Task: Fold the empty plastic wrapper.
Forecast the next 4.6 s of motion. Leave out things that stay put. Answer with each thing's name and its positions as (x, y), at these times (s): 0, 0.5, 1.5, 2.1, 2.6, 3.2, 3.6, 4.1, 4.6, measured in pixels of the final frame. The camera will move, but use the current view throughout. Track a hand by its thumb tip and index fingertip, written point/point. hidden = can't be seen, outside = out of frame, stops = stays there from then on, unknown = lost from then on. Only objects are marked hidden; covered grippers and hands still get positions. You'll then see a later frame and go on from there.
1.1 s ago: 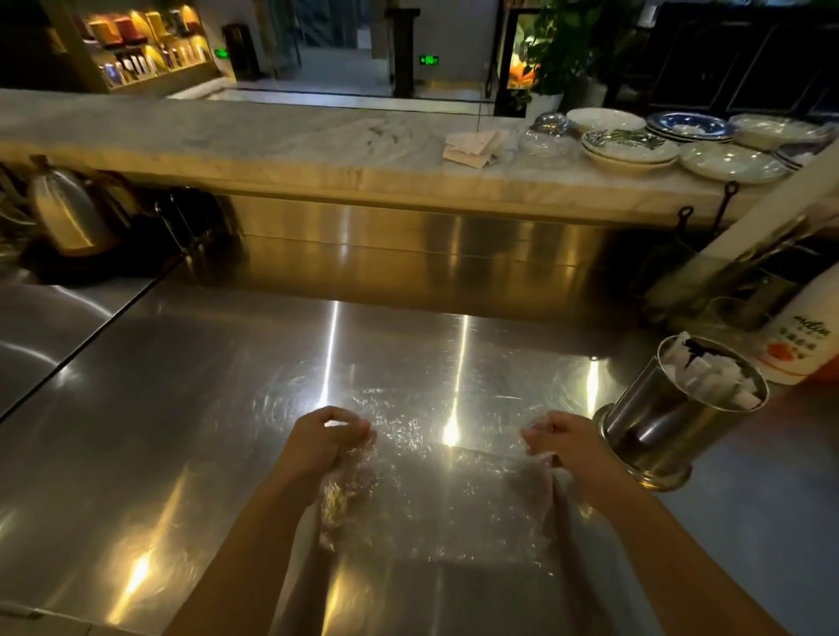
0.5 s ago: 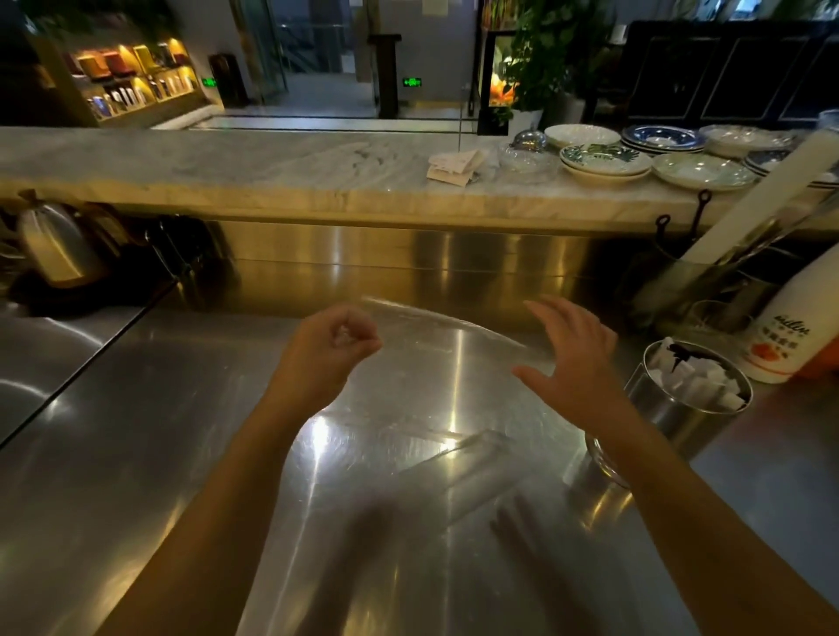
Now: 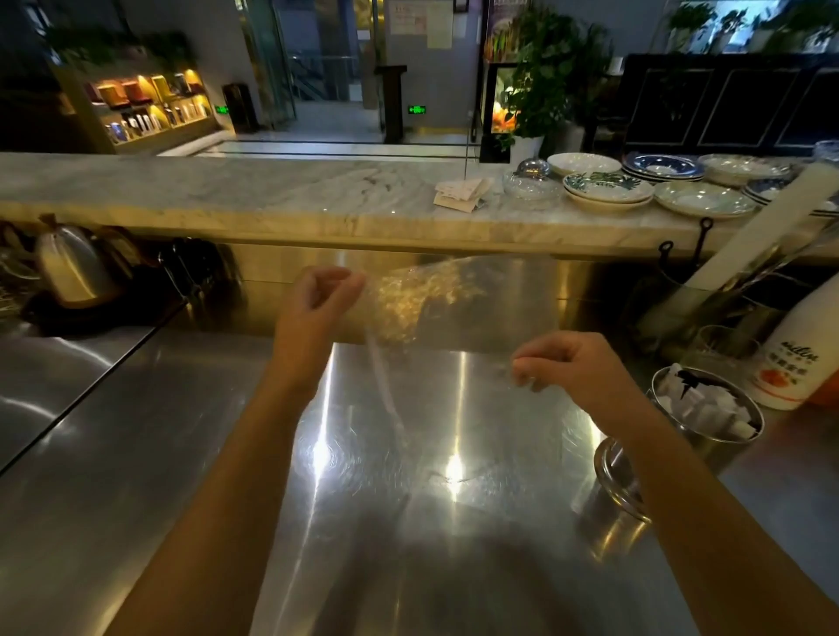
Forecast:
clear plastic wrapper: (452, 348) (471, 353) (480, 440) (477, 428) (466, 386) (459, 412) (458, 423) (453, 459) (464, 482)
left hand: (364, 277)/(358, 270) (429, 365)/(429, 362) (391, 393)/(417, 389) (496, 434)/(505, 390) (446, 370)/(455, 366) (429, 392)/(424, 387) (430, 384)/(424, 387) (410, 366)/(419, 375) (415, 441)/(420, 430)
right hand: (513, 362)/(509, 360) (534, 372)/(529, 368) (569, 385)/(549, 390) (498, 389)/(461, 341) (527, 370)/(520, 325) (495, 393)/(489, 378) (486, 401)/(512, 356) (473, 425)/(488, 375) (486, 429)/(484, 421)

